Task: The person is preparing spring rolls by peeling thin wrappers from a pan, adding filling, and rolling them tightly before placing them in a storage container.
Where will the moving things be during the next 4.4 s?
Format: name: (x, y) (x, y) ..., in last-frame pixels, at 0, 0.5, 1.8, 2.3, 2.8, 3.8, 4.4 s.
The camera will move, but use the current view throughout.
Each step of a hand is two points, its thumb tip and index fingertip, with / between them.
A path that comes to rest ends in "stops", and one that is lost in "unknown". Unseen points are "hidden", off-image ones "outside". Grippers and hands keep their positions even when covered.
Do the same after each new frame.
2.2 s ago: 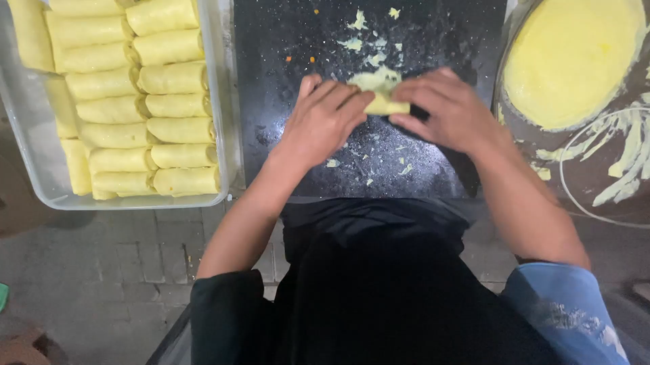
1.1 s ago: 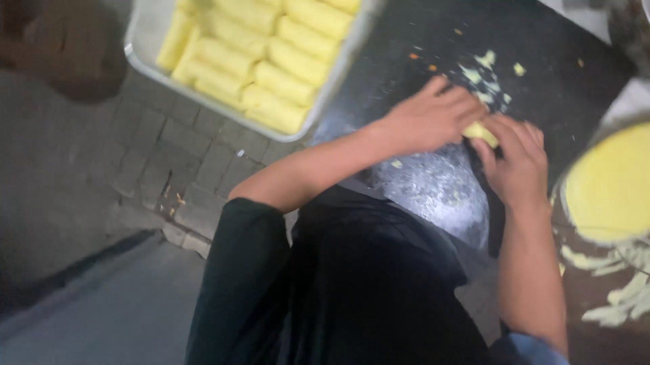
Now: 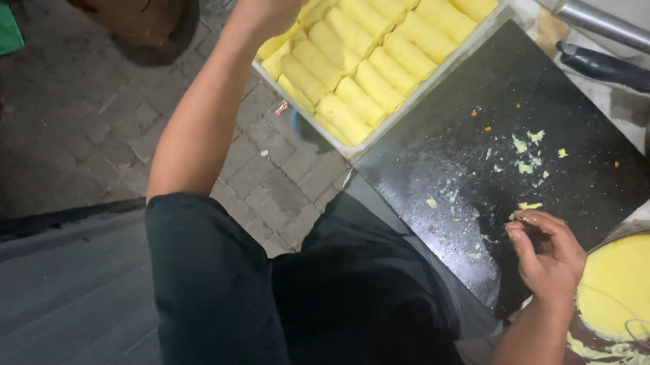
yellow spring roll: (378, 117) (287, 19) outside stops
white power cable: (628, 326) (628, 326) hidden hidden outside outside outside
right hand: (516, 229)/(526, 220) (500, 224)/(503, 221) unknown

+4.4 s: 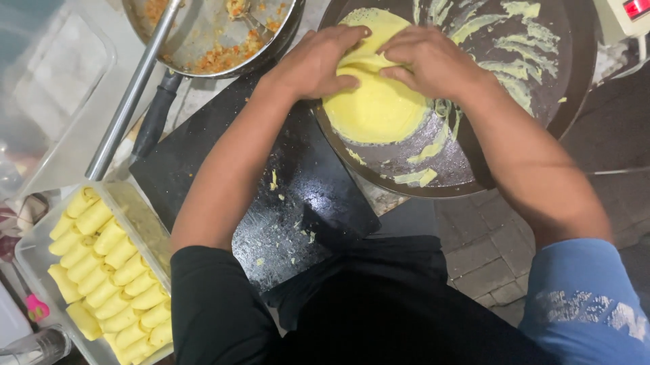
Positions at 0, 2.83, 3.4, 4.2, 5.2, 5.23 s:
yellow wrapper / spring roll: (374, 86) (238, 201) stops
metal spoon: (251, 19) hidden hidden (251, 47) (282, 201) (282, 200)
portion of orange vegetable filling: hidden hidden hidden (212, 68) (243, 220) (243, 217)
left hand: (353, 81)/(366, 36) (245, 256)/(238, 247) (244, 257)/(237, 249) (240, 261)/(234, 253) (253, 232)/(254, 218) (255, 232)/(255, 217)
right hand: (382, 78)/(394, 70) outside outside (283, 29)/(275, 27) (318, 201)/(311, 201) (319, 199)/(311, 200)

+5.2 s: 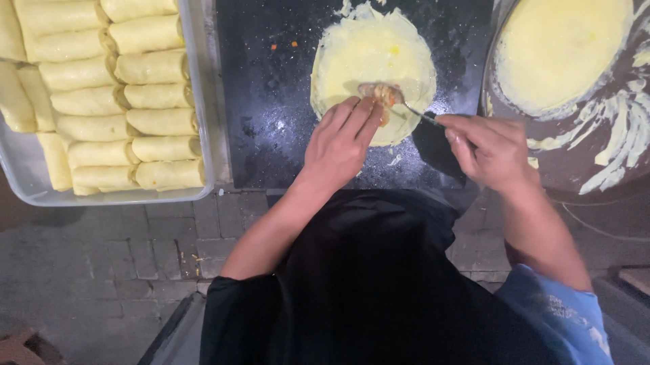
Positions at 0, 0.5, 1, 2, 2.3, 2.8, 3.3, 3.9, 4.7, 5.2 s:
yellow wrapper / spring roll: (374, 75) (374, 75) (374, 75) (374, 75) (374, 75) (374, 75) (374, 75) (374, 71) (376, 64) (375, 60)
metal spoon: (406, 105) (514, 23) hidden hidden hidden hidden hidden hidden hidden hidden
portion of orange vegetable filling: (384, 97) (372, 115) (373, 108) (385, 112) (375, 110) (360, 109) (360, 109) (366, 106) hidden hidden
left hand: (358, 122)/(378, 106) (374, 135)/(369, 101) (371, 125)/(363, 96) (385, 129)/(387, 110) (367, 134)/(367, 103) (343, 119)/(341, 107) (329, 137)/(323, 104) (364, 124)/(358, 124) (355, 84)/(344, 70) (361, 94)/(363, 88)
right hand: (453, 128)/(440, 124) (544, 62)/(545, 49) (505, 20)/(519, 12) (388, 123)/(390, 116) (399, 112)/(402, 106) (599, 15)/(605, 15) (440, 76)/(446, 66) (372, 136)/(378, 126) (390, 90)/(395, 80) (372, 110)/(375, 91)

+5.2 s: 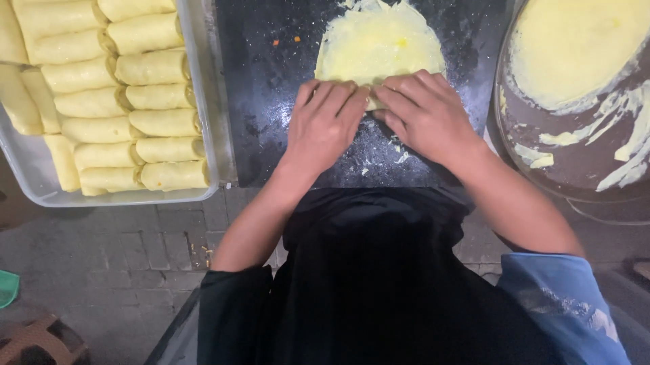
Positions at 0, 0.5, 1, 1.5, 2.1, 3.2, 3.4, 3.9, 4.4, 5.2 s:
yellow wrapper / spring roll: (379, 61) (379, 65) (371, 59) (371, 58) (376, 60) (377, 53) (376, 57) (377, 47) (376, 37) (384, 29)
left hand: (364, 97)/(366, 91) (319, 97)/(330, 82) (325, 110)/(324, 107) (359, 120)/(368, 114) (358, 134)/(366, 121) (365, 105)/(365, 66) (364, 109)/(370, 86) (369, 88)/(365, 60) (368, 34)/(365, 29) (376, 31)/(366, 12)
right hand: (376, 112)/(379, 93) (420, 117)/(425, 100) (401, 99)/(395, 93) (380, 128)/(376, 109) (371, 129)/(353, 87) (384, 103)/(395, 71) (384, 107)/(383, 85) (393, 53)/(399, 36) (393, 48)/(390, 36) (386, 52)/outside

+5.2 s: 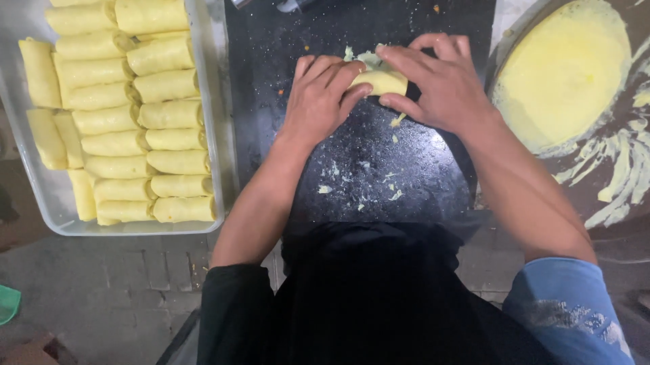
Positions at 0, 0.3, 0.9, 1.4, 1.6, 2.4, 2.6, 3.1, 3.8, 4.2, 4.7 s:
yellow wrapper / spring roll: (378, 81) (379, 81) (376, 61) (376, 63) (377, 70) (391, 68) (399, 69) (252, 215) (60, 188) (68, 200) hidden
left hand: (369, 86)/(361, 70) (370, 75)/(361, 65) (356, 57)/(357, 34) (366, 74)/(366, 49) (367, 76)/(370, 56) (382, 70)/(385, 68) (382, 71)/(388, 73) (253, 235)/(261, 199) (65, 193)/(36, 182) (67, 206)/(64, 202) (125, 135)/(85, 118)
right hand: (380, 101)/(379, 52) (377, 103)/(385, 66) (409, 41)/(402, 34) (379, 78)/(380, 57) (380, 87)/(384, 65) (393, 88)/(393, 61) (408, 79)/(406, 60) (416, 63)/(413, 50) (408, 68)/(404, 59) (436, 57)/(432, 55) outside

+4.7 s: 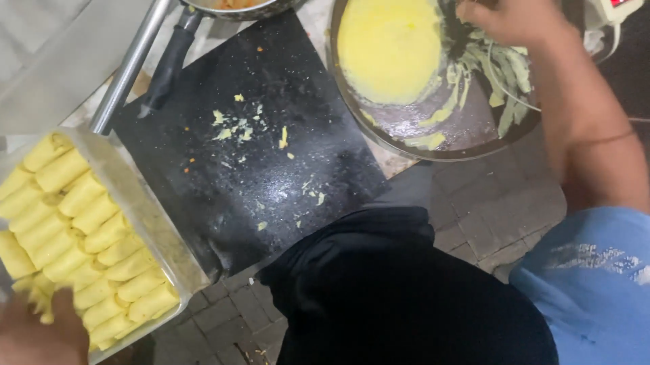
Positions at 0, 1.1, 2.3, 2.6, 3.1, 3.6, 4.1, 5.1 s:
thin yellow wrapper: (390, 46) (394, 45) (393, 52) (401, 62) (410, 92) (287, 195) (265, 171) (253, 169)
white power cable: (508, 93) (492, 48) (492, 48) (492, 48) (492, 48) (492, 48) (492, 48) hidden
left hand: (73, 264)/(40, 266) (363, 2)/(368, 10) (368, 36)/(371, 14) (378, 55)/(370, 61) (387, 90)/(376, 91) (251, 198)/(248, 202) (213, 175)/(210, 168) (254, 221)/(237, 213)
right hand: (455, 14)/outside outside (409, 24)/(405, 14) (433, 44)/(429, 39) (467, 72)/(465, 54) (319, 163)/(312, 147) (231, 131)/(234, 127) unknown

